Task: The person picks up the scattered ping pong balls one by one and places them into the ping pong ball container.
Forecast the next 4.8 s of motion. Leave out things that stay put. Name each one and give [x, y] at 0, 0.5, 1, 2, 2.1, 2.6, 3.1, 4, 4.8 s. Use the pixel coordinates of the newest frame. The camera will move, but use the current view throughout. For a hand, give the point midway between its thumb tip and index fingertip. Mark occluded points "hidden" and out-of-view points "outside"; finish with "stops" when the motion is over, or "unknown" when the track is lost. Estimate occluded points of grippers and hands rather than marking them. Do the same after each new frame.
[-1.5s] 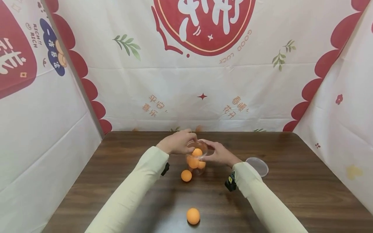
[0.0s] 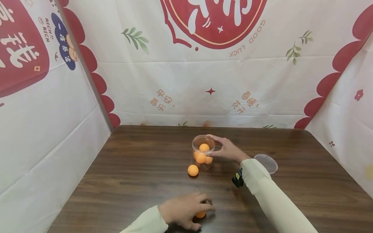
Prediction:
orange ping pong ball: [200, 213] [200, 214] [204, 197] [206, 140] [206, 140] [203, 142] [203, 143] hidden [198, 148]
left hand: [216, 218] [209, 219] [214, 201] [215, 143] [215, 143] [213, 144] [213, 145] [212, 146] [196, 149]

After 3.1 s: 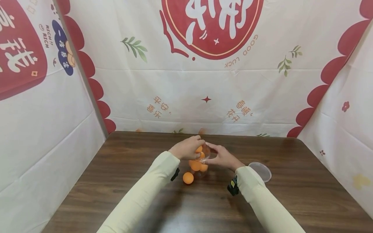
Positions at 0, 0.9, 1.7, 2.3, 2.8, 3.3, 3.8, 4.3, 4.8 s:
orange ping pong ball: [188, 178] [188, 178] [188, 178] [188, 178] [189, 183] [189, 181] [190, 169] [200, 149] [204, 146]
left hand: [208, 151] [208, 152] [192, 155] [198, 177] [199, 186] [198, 183] [200, 171] [209, 153] [214, 149]

